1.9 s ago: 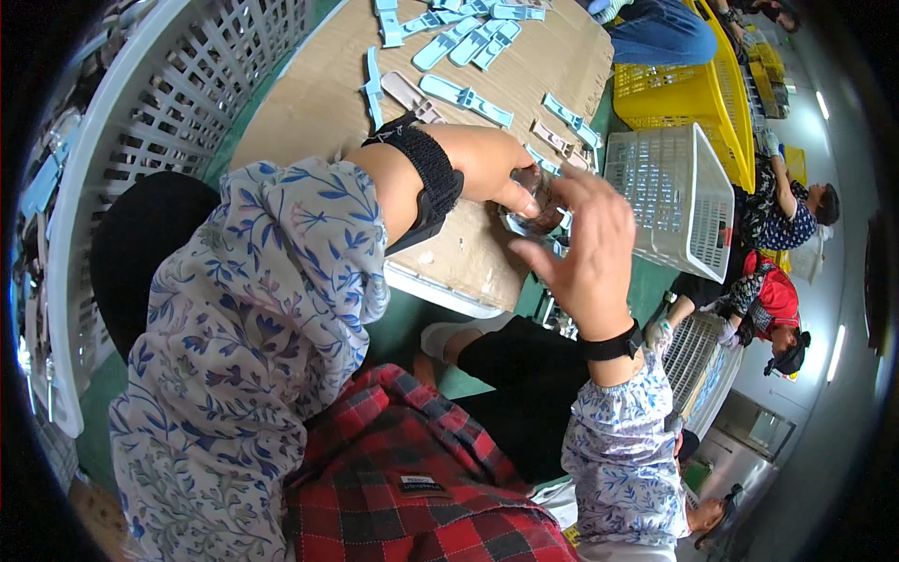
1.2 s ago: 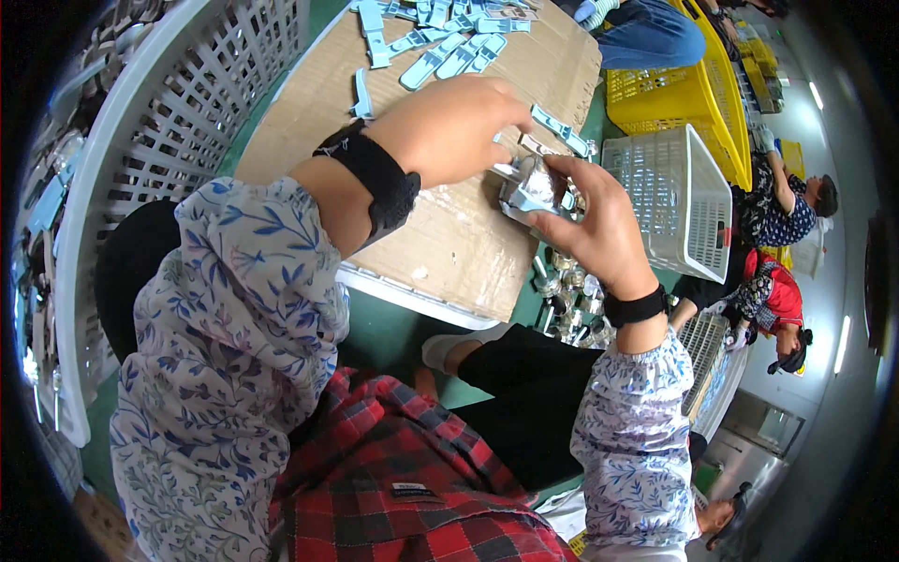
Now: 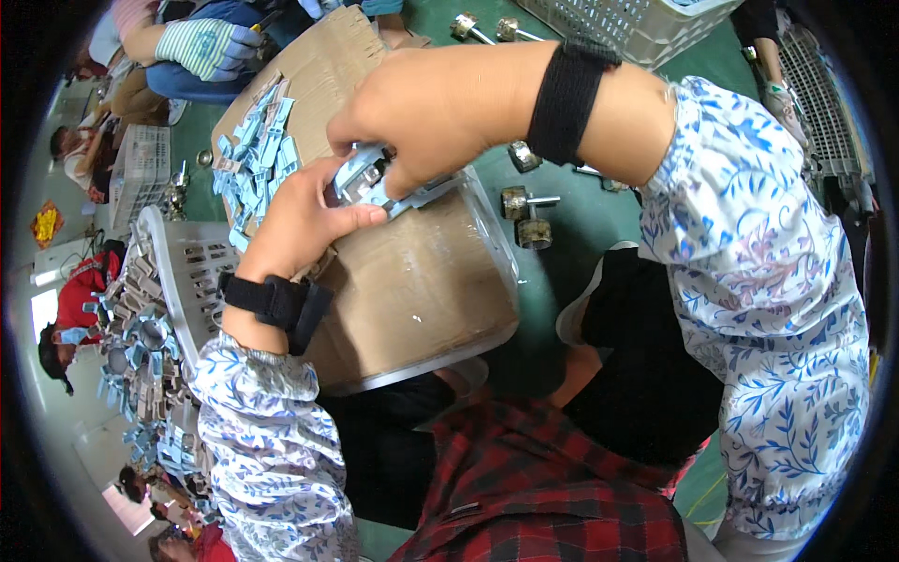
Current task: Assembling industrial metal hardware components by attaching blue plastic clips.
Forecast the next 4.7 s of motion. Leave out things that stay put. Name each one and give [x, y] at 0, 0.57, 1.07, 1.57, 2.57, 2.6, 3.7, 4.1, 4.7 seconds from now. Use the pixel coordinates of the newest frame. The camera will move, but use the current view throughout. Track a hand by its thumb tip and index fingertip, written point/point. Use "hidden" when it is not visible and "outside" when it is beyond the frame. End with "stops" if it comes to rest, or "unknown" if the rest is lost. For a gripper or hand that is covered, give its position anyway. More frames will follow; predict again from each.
metal funnel-shaped component with blue clips: [364, 176] [354, 167] [383, 156] [367, 133] [325, 116] [326, 112] [375, 174] [458, 309] [494, 339]
left hand: [381, 211]/[363, 158] [370, 195]/[379, 162] [381, 196]/[342, 134] [361, 181]/[341, 116] [349, 146]/[363, 97] [350, 143]/[360, 90] [401, 197]/[372, 137] [479, 347]/[455, 264] [491, 381]/[472, 329]
right hand: [401, 189]/[366, 147] [385, 180]/[376, 142] [357, 163]/[373, 127] [335, 130]/[357, 128] [361, 119]/[347, 95] [362, 117]/[347, 93] [408, 187]/[391, 150] [488, 353]/[487, 287] [500, 367]/[507, 301]

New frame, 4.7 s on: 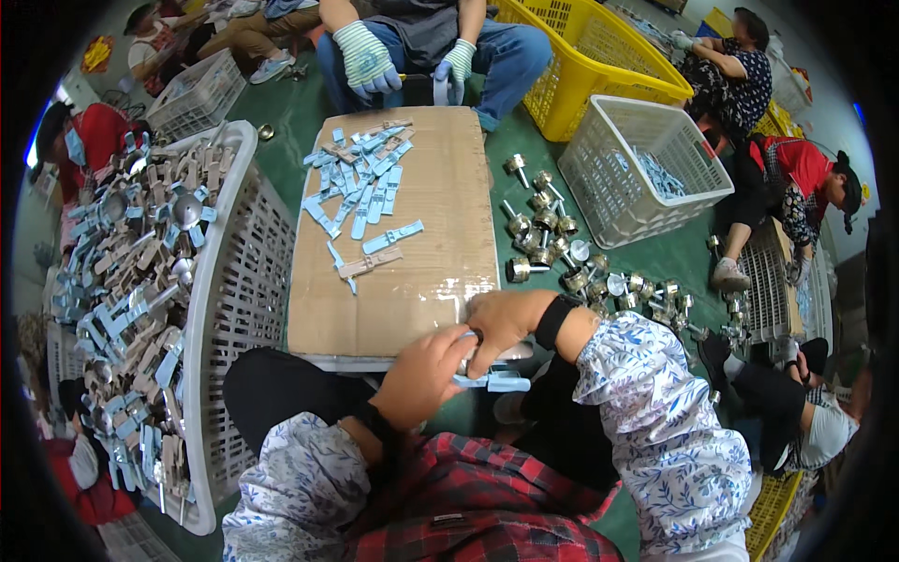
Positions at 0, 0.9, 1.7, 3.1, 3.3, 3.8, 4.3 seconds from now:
metal funnel-shaped component with blue clips: [475, 358] [476, 301] [460, 256] [461, 194] [458, 191] [450, 255] [433, 266]
left hand: [462, 390]/[470, 339] [458, 344]/[463, 288] [455, 264]/[460, 225] [451, 216]/[455, 159] [448, 206]/[450, 155] [442, 278]/[454, 231] [435, 218]/[426, 193]
right hand: [475, 378]/[483, 345] [483, 317]/[477, 279] [482, 276]/[473, 240] [466, 206]/[464, 165] [465, 212]/[462, 159] [462, 284]/[474, 238] [449, 292]/[455, 244]

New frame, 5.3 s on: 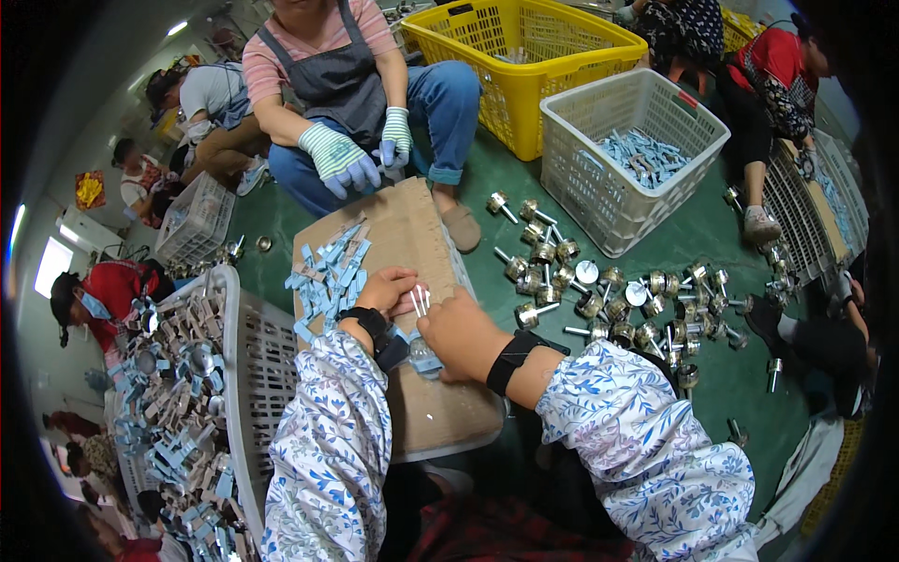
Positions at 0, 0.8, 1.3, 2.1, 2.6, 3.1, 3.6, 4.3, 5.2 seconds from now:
metal funnel-shaped component with blue clips: [424, 354] [424, 354] [423, 354] [440, 343] [441, 338] [433, 347] [436, 376] [402, 415] [393, 450]
strip of clear tape: [420, 299] [422, 298] [414, 281] [420, 298] hidden hidden hidden hidden hidden
left hand: [415, 277]/[417, 276] [414, 277]/[416, 276] [412, 271]/[415, 269] [417, 338]/[415, 328] [450, 384]/[452, 377] [417, 416]/[418, 405] [412, 410]/[393, 389] [319, 467]/[322, 371] [425, 494]/[367, 396]
right hand: [447, 373]/[439, 331] [446, 374]/[439, 330] [442, 373]/[436, 330] [455, 372]/[455, 320] [462, 358]/[454, 313] [450, 364]/[441, 311] [462, 397]/[443, 336] [432, 450]/[410, 371] [429, 474]/[448, 428]

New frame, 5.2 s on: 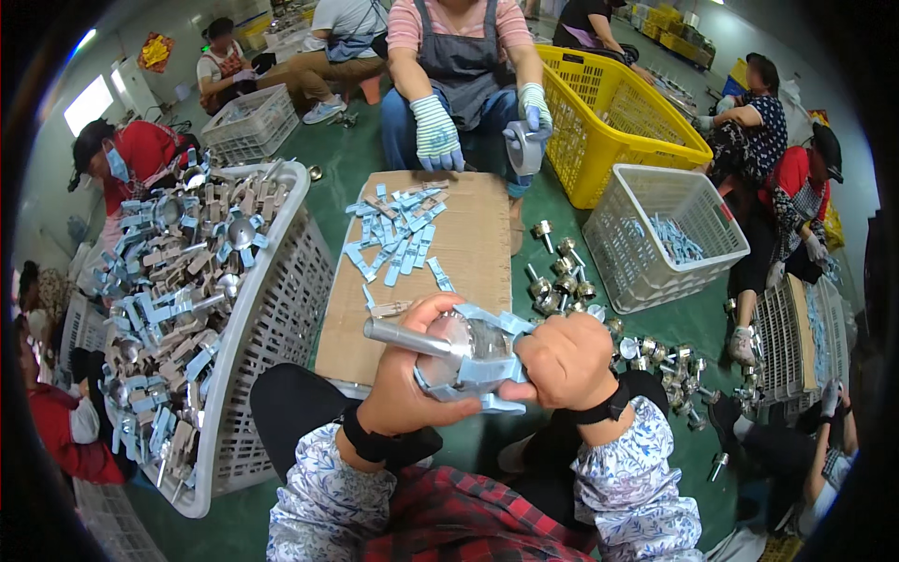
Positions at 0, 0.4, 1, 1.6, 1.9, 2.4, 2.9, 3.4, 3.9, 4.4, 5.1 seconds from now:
metal funnel-shaped component with blue clips: [464, 354] [453, 346] [458, 336] [457, 340] [502, 344] [540, 345] [527, 328] [162, 336] [101, 405] hidden hidden
left hand: [477, 403]/[452, 303] [474, 380]/[427, 291] [483, 373]/[436, 288] [485, 386]/[433, 269] [524, 409]/[470, 257] [545, 398]/[513, 298] [537, 372]/[481, 297] [201, 356]/[130, 312] [98, 397]/[85, 406] [65, 391]/[60, 379] [405, 351]/[420, 333]
right hand: [491, 383]/[523, 344] [481, 372]/[512, 364] [489, 358]/[515, 348] [493, 354]/[505, 326] [569, 370]/[524, 275] [604, 311]/[537, 298] [570, 309]/[532, 297] [498, 311]/[484, 293] [505, 347]/[503, 345] [503, 342]/[501, 334] [507, 227]/[505, 233]

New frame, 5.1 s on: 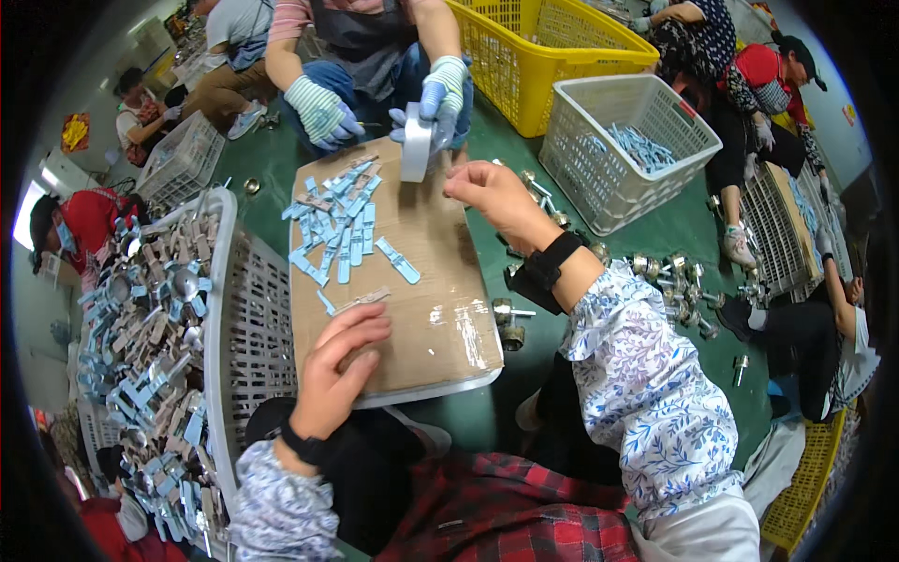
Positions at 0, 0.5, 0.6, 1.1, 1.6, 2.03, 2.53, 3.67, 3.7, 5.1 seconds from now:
blue plastic clip: [398, 260] [398, 260] [398, 260] [398, 260] [398, 260] [398, 260] [398, 260] [473, 337] [474, 337] [476, 330]
strip of clear tape: [441, 174] [443, 282] [443, 287] [424, 357] [434, 348] [432, 349] [399, 360] stops
left hand: [367, 359]/[376, 335] [392, 344]/[400, 333] [398, 355]/[407, 342] [463, 415]/[474, 390] [468, 411]/[476, 375] [472, 411]/[480, 374] [479, 402]/[477, 370] stops
right hand: [440, 185]/[442, 191] [465, 258]/[461, 266] [470, 287]/[472, 300] [471, 351]/[485, 357] [471, 350]/[489, 353] [475, 349]/[489, 352] [482, 289]/[486, 273] [487, 343]/[478, 330] [486, 342]/[477, 329] [489, 336]/[484, 324]

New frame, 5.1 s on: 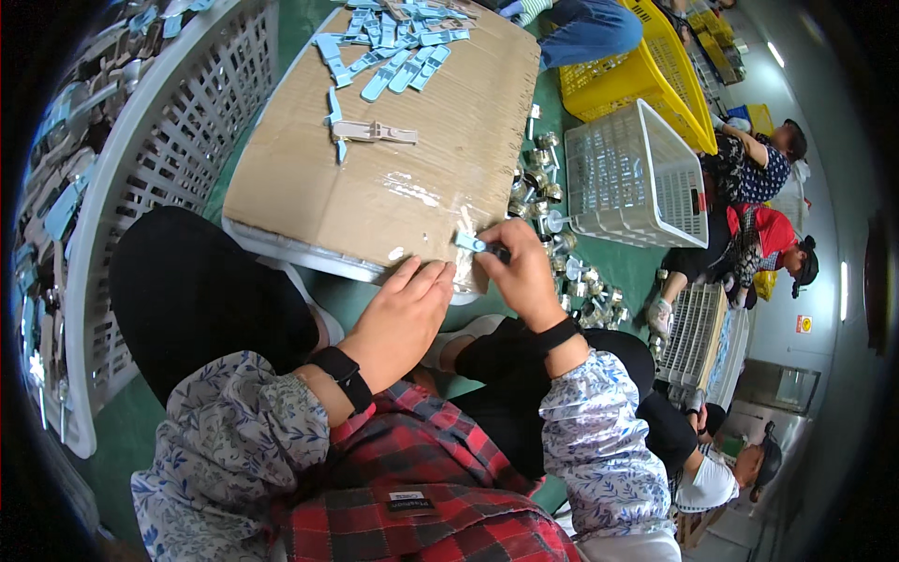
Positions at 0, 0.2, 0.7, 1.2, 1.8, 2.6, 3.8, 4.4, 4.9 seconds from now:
beige plastic clip: [375, 132] [375, 132] [375, 132] [375, 132] [375, 132] [480, 170] [476, 216] [478, 219] [472, 214]
right hand: [481, 258]/[486, 243] [483, 255]/[488, 243] [475, 252]/[482, 238] [475, 256]/[482, 243] [473, 248]/[481, 231] [500, 158]/[472, 148] [486, 234]/[489, 217] [486, 236]/[486, 217] [480, 224]/[482, 218]

